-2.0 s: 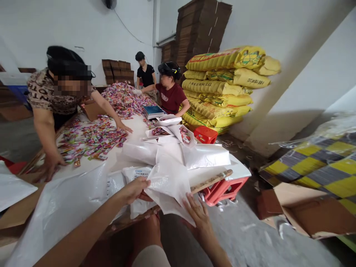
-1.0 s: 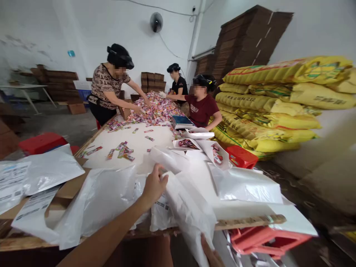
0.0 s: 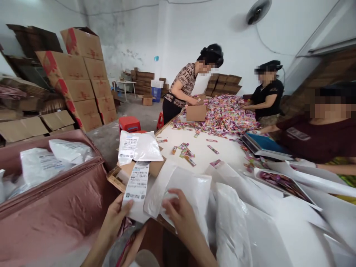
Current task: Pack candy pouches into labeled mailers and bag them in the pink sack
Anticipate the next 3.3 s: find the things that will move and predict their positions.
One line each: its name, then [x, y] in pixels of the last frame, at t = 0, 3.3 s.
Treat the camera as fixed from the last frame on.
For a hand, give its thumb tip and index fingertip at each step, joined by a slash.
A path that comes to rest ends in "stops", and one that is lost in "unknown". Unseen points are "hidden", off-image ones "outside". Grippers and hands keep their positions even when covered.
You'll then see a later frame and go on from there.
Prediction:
left hand: [133, 199]/[135, 195] [118, 181]/[125, 187]
right hand: [164, 201]/[168, 195] [157, 212]/[156, 217]

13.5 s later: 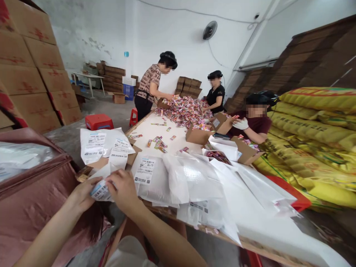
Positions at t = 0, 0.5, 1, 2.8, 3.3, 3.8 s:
white plastic mailer: [151, 179] [151, 179] [151, 179] [139, 184] [135, 200] [144, 209]
white plastic mailer: [193, 179] [193, 179] [193, 179] [185, 194] [188, 193] [190, 199]
strip of shipping labels: [111, 171] [104, 183] [141, 155] [128, 150] stops
printed shipping label: [145, 171] [145, 171] [145, 171] [145, 169] [137, 182] [148, 180]
printed shipping label: [102, 190] [158, 182] [243, 170] [178, 178] [185, 192] [190, 193]
left hand: [104, 180]/[106, 177] [102, 183]/[105, 180] [134, 168]/[129, 151] [146, 175]/[138, 166] [133, 170]/[126, 173] [148, 171]/[139, 177]
right hand: [106, 183]/[105, 177] [114, 197]/[112, 202] [257, 150]/[259, 148] [172, 173]/[179, 165] [176, 171]/[183, 175] [179, 173]/[185, 176]

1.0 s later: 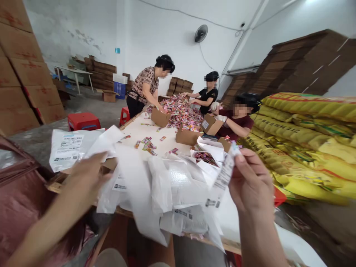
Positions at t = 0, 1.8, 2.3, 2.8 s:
white plastic mailer: [116, 193] [141, 177] [136, 175] [142, 172]
white plastic mailer: [178, 184] [170, 200] [174, 197] [176, 202]
strip of shipping labels: [121, 159] [109, 154] stops
printed shipping label: [120, 182] [131, 172] [123, 183] [134, 177]
printed shipping label: [222, 177] [163, 182] [170, 197] [176, 197]
left hand: [110, 175]/[107, 156] [128, 181]/[120, 170] [115, 175]/[109, 178] [131, 175]/[121, 182]
right hand: [236, 156]/[239, 153] [156, 178]/[165, 168] [163, 174]/[170, 177] [166, 176]/[172, 179]

